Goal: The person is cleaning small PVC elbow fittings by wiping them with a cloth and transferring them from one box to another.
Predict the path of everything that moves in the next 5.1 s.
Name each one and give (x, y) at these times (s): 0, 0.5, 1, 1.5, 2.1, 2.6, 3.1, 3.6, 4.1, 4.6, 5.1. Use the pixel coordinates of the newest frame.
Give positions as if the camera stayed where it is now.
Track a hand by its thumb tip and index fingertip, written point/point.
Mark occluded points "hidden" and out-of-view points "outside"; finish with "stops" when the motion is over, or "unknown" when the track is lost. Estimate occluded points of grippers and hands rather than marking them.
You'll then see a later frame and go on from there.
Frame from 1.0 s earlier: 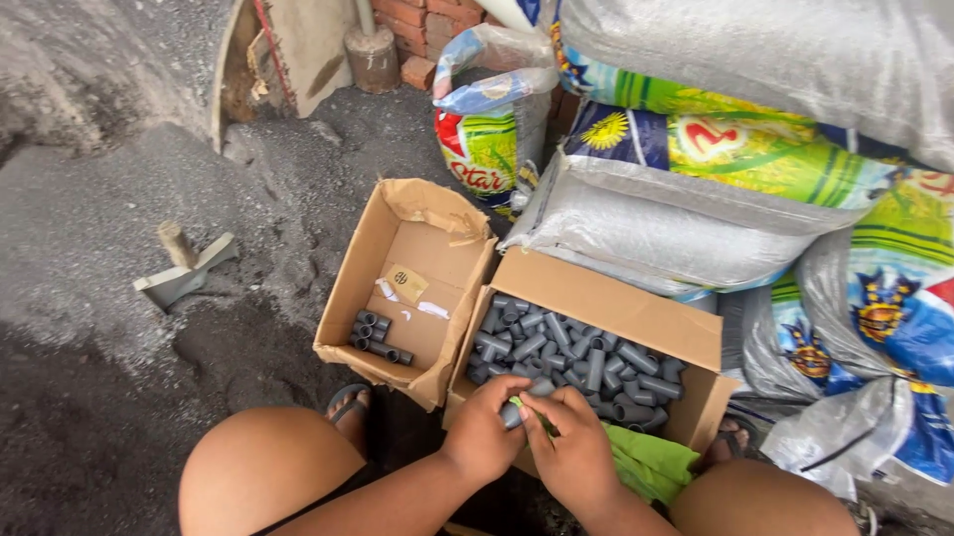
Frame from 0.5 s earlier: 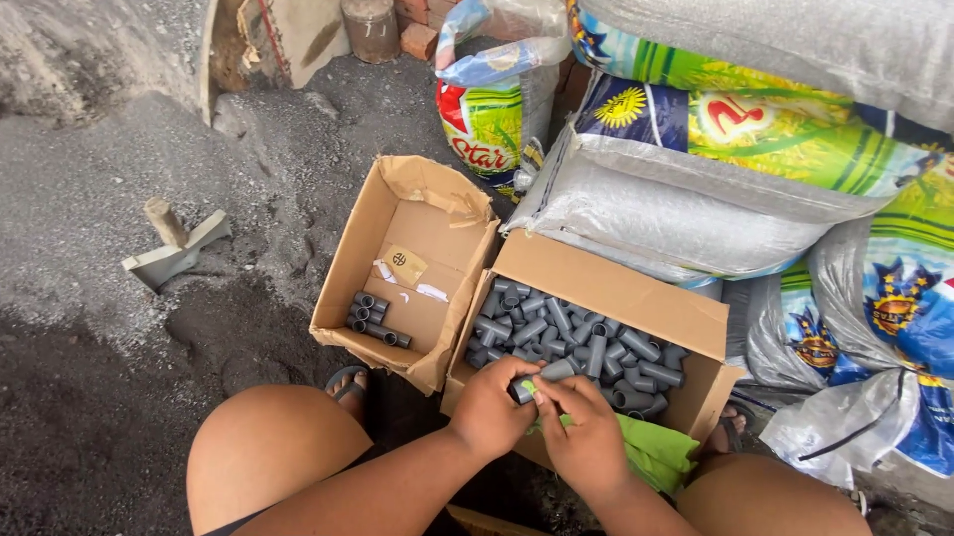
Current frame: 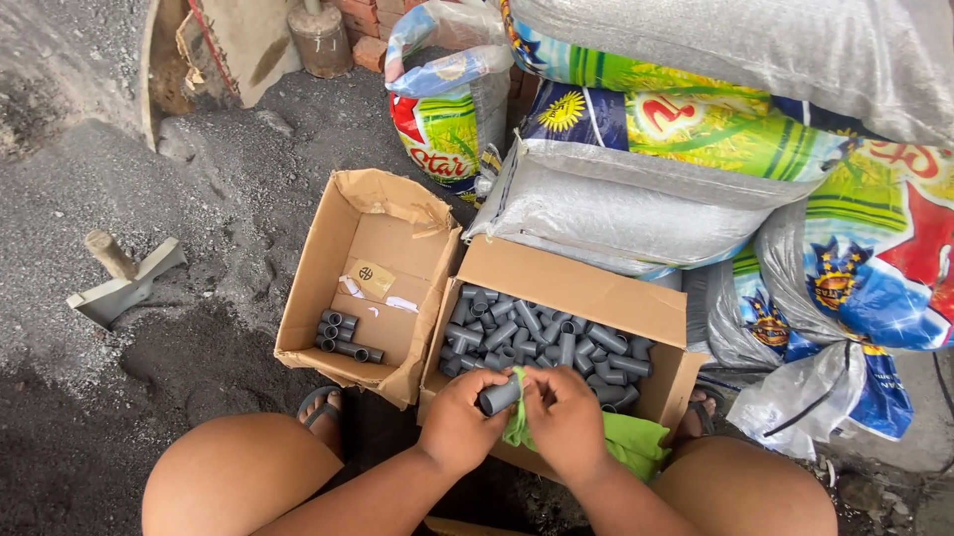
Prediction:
right hand: (526, 384)/(523, 374) (527, 391)/(522, 386) (511, 411)/(508, 397) (507, 405)/(499, 382) (518, 393)/(514, 371) (511, 400)/(502, 374) (513, 401)/(500, 378) (529, 380)/(525, 366) (503, 396)/(502, 376) (504, 403)/(498, 378) (522, 381)/(519, 357)

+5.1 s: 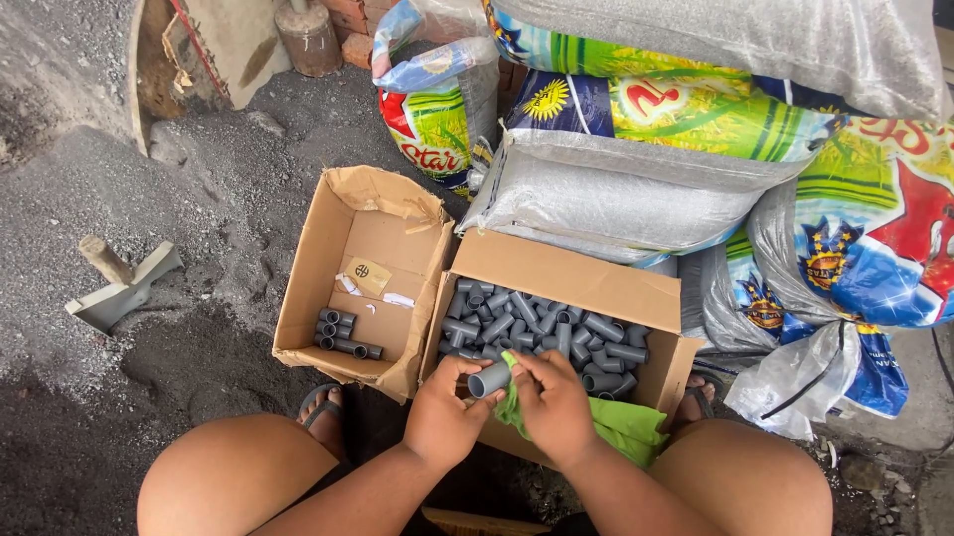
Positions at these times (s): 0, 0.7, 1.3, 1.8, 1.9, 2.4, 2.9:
gray PVC pipe fitting: (492, 378) (485, 364) (478, 401) (486, 404) (488, 400) (496, 383) hidden
left hand: (498, 394)/(483, 372) (495, 380)/(481, 343) (472, 360)/(483, 383) (485, 367)/(497, 367) (484, 365)/(494, 359) (488, 370)/(476, 352) (535, 354)/(540, 346)
right hand: (517, 372)/(514, 348) (501, 381)/(496, 362) (485, 401)/(484, 386) (491, 388)/(484, 377) (492, 383)/(485, 372) (511, 364)/(524, 349) (526, 361)/(519, 334)

